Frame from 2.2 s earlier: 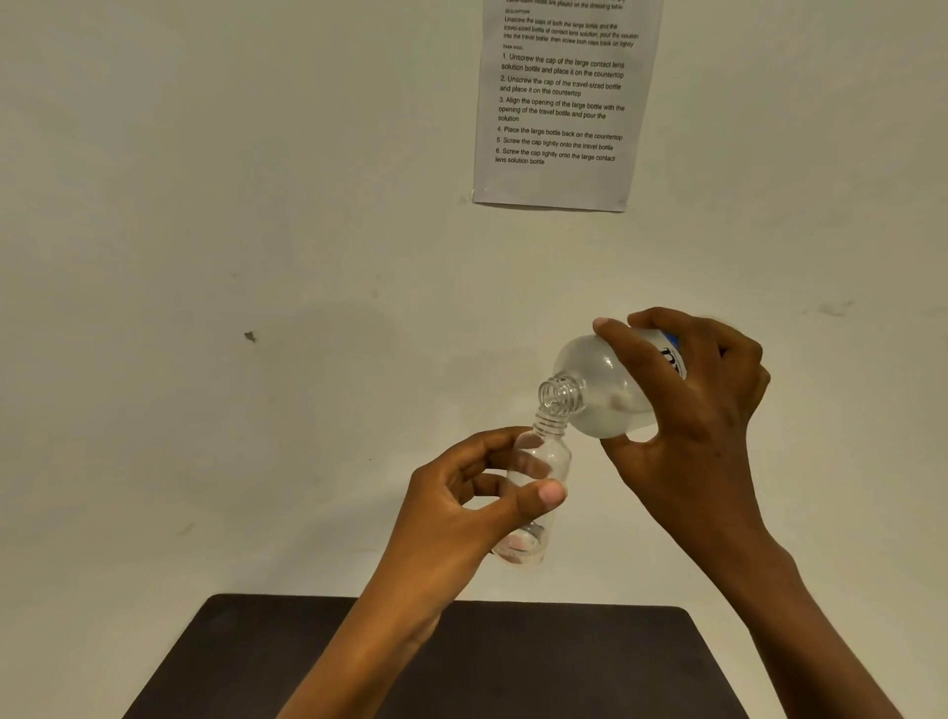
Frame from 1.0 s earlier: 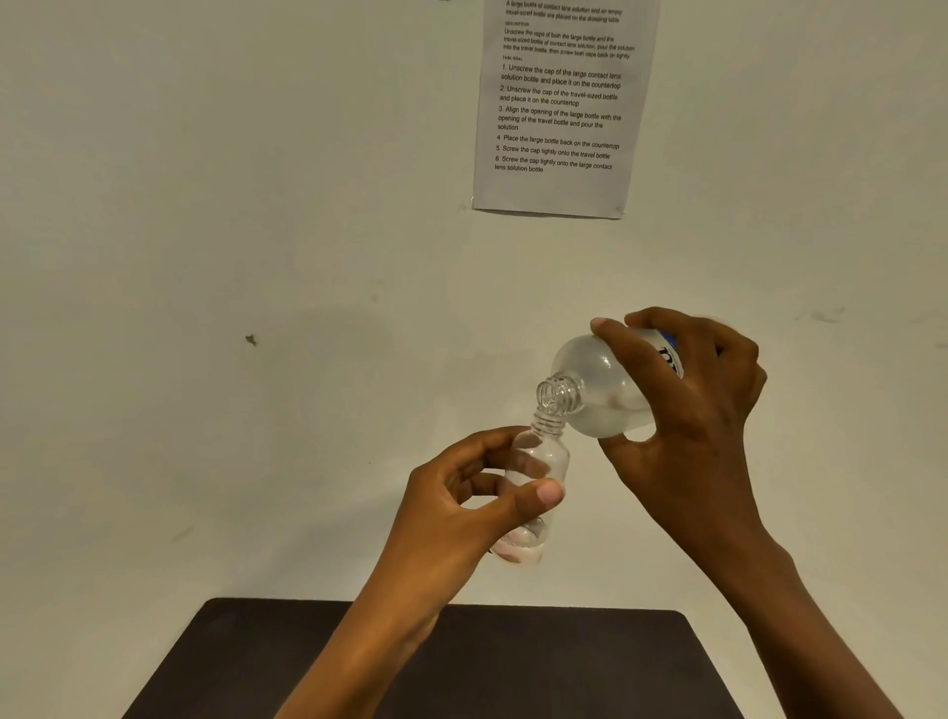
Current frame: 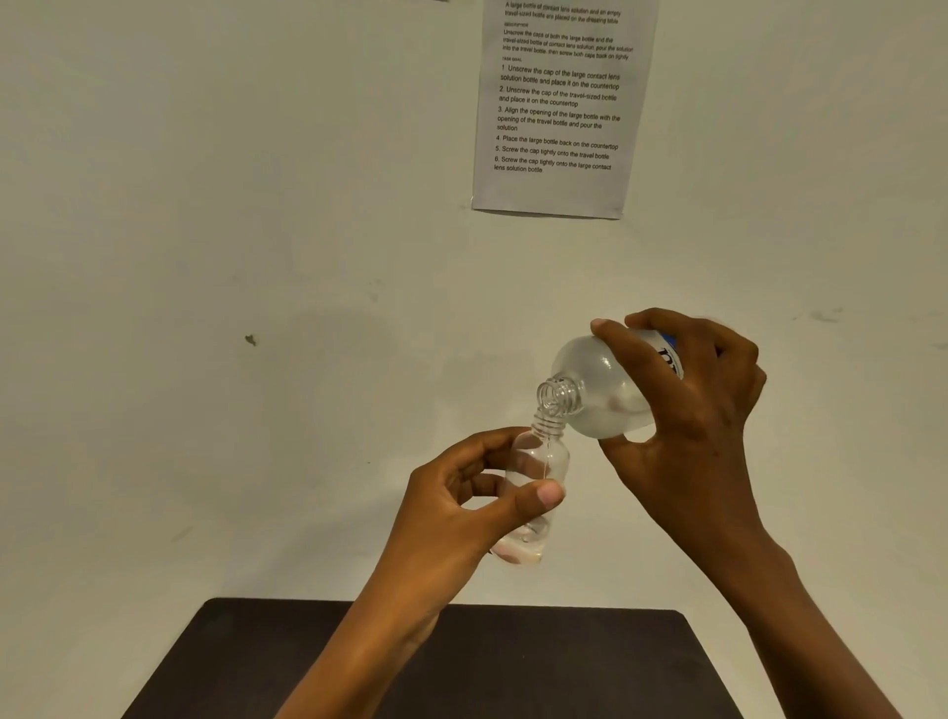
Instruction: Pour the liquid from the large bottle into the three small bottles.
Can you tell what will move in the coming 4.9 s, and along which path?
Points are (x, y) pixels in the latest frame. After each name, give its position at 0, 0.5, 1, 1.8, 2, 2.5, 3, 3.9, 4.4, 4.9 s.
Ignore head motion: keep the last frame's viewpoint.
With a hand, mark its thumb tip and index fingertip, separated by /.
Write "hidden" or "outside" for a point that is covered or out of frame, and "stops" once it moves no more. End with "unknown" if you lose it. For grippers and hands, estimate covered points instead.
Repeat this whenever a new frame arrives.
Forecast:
left hand: (555, 490)/(543, 433) (559, 488)/(543, 435) (553, 489)/(542, 432) (559, 484)/(536, 427) (569, 478)/(538, 425) (554, 486)/(536, 425) (571, 477)/(539, 428) (573, 482)/(540, 430) (554, 487)/(539, 430) (569, 479)/(540, 429)

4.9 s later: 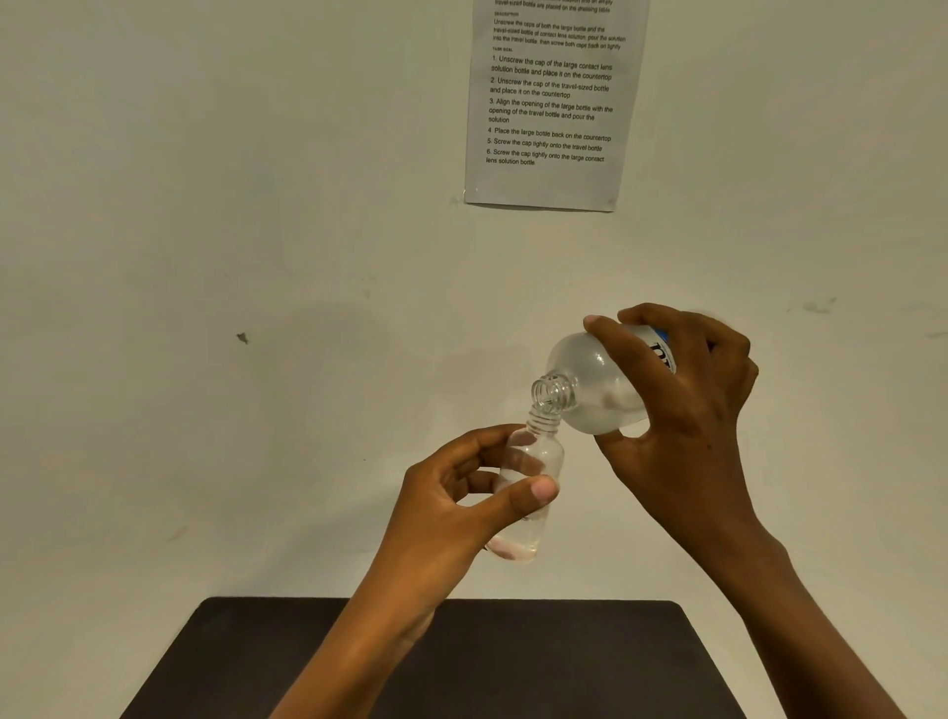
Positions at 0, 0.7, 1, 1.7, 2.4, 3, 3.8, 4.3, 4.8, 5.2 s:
left hand: (563, 475)/(533, 425) (550, 486)/(533, 428) (560, 480)/(533, 425) (549, 485)/(533, 427) (565, 476)/(532, 427) (546, 486)/(532, 427) (562, 478)/(533, 429) (568, 474)/(534, 424) (553, 484)/(534, 430) (547, 483)/(535, 431)

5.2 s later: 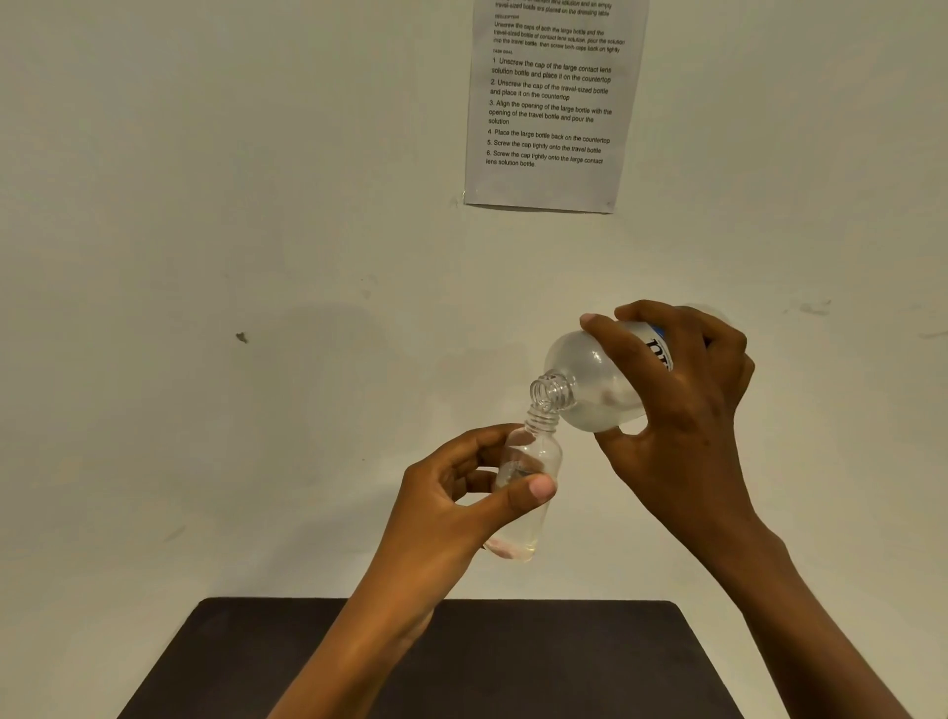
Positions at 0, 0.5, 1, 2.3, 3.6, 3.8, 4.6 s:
left hand: (547, 480)/(536, 429) (567, 476)/(535, 427) (548, 484)/(533, 430) (557, 474)/(530, 427) (547, 483)/(533, 429) stops

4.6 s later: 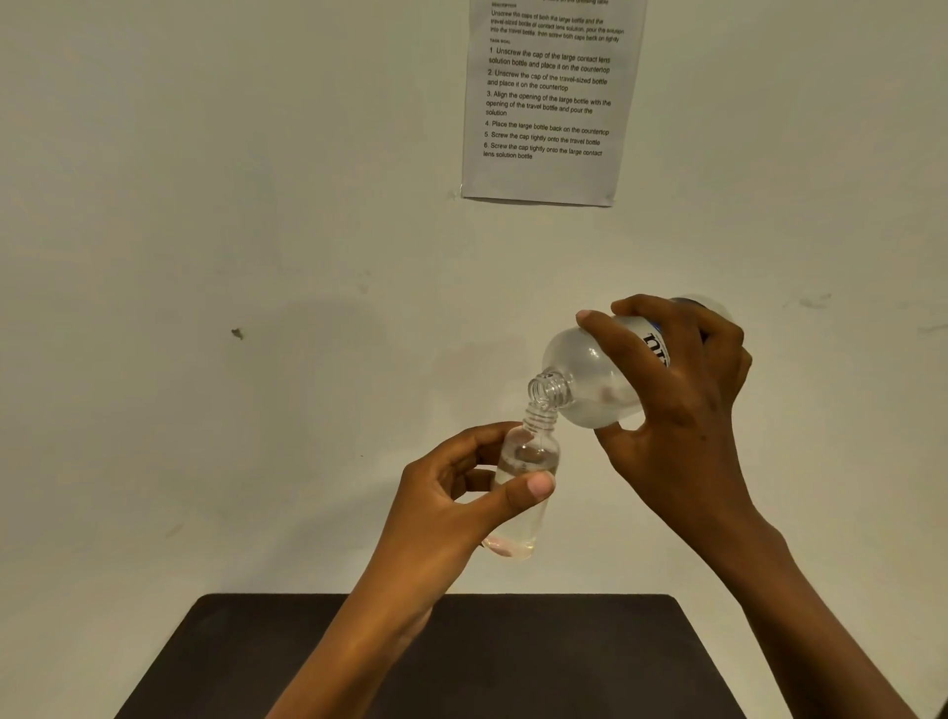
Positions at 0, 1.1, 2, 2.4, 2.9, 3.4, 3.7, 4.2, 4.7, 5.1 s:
large clear plastic bottle: (630, 363) (631, 363) (630, 361) (627, 362) (626, 363) (627, 365) (621, 384) (585, 479) (573, 626) outside
small colorless clear bottle: (523, 485) (524, 483) (523, 483) (522, 483) (519, 483) (521, 488) (521, 496) (496, 549) (433, 671) outside
left hand: (548, 477)/(534, 424) (557, 469)/(535, 420) (559, 465)/(530, 421) (542, 480)/(529, 423) (542, 480)/(527, 423) (543, 484)/(527, 426) (540, 494)/(525, 439) (515, 546)/(496, 493) (446, 689)/(433, 629) outside
right hand: (589, 401)/(590, 311) (589, 402)/(592, 312) (588, 404)/(590, 311) (589, 405)/(588, 312) (588, 406)/(585, 315) (588, 407)/(586, 316) (582, 423)/(584, 331) (542, 519)/(558, 426) (543, 651)/(567, 568) outside/(587, 707)

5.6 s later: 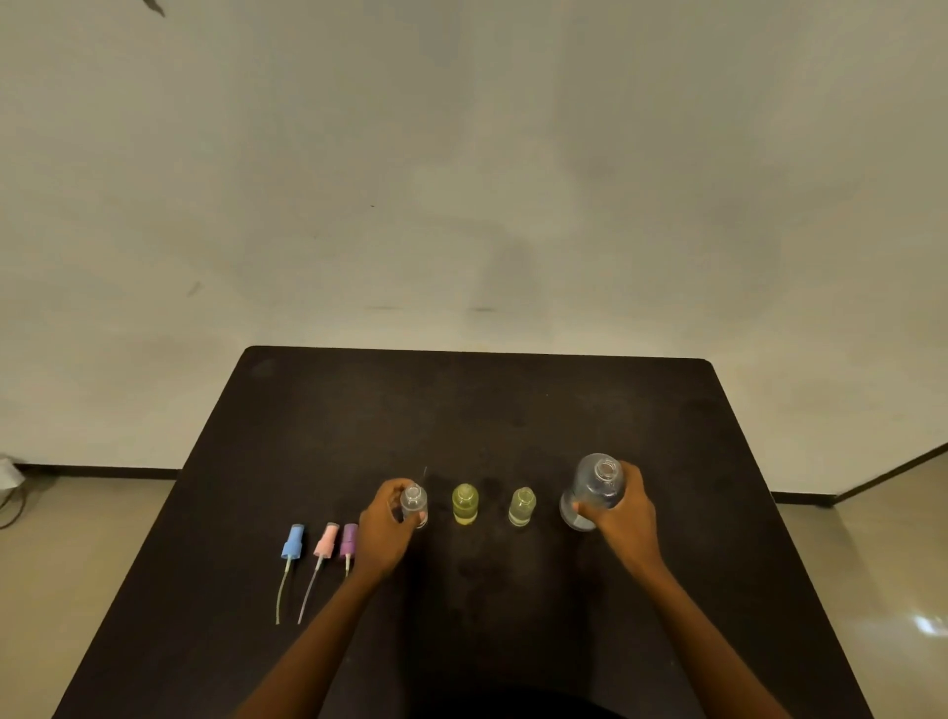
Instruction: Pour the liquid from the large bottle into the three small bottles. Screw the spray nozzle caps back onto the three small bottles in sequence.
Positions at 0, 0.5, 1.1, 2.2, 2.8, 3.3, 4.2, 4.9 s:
purple spray nozzle cap: (348, 546) (348, 546) (348, 546) (360, 551) (372, 552) (487, 542) (553, 445) (531, 479)
left hand: (423, 511)/(417, 490) (418, 515)/(413, 494) (420, 527)/(398, 482) (365, 557)/(352, 529) (380, 559)/(378, 540) (495, 561)/(496, 534) (531, 528)/(497, 468) (528, 507)/(523, 490)
right hand: (574, 507)/(603, 465) (569, 513)/(608, 468) (585, 535)/(652, 491) (518, 596)/(522, 564) (512, 585)/(507, 576) (478, 553)/(481, 529) (549, 452)/(558, 425) (529, 490)/(523, 467)

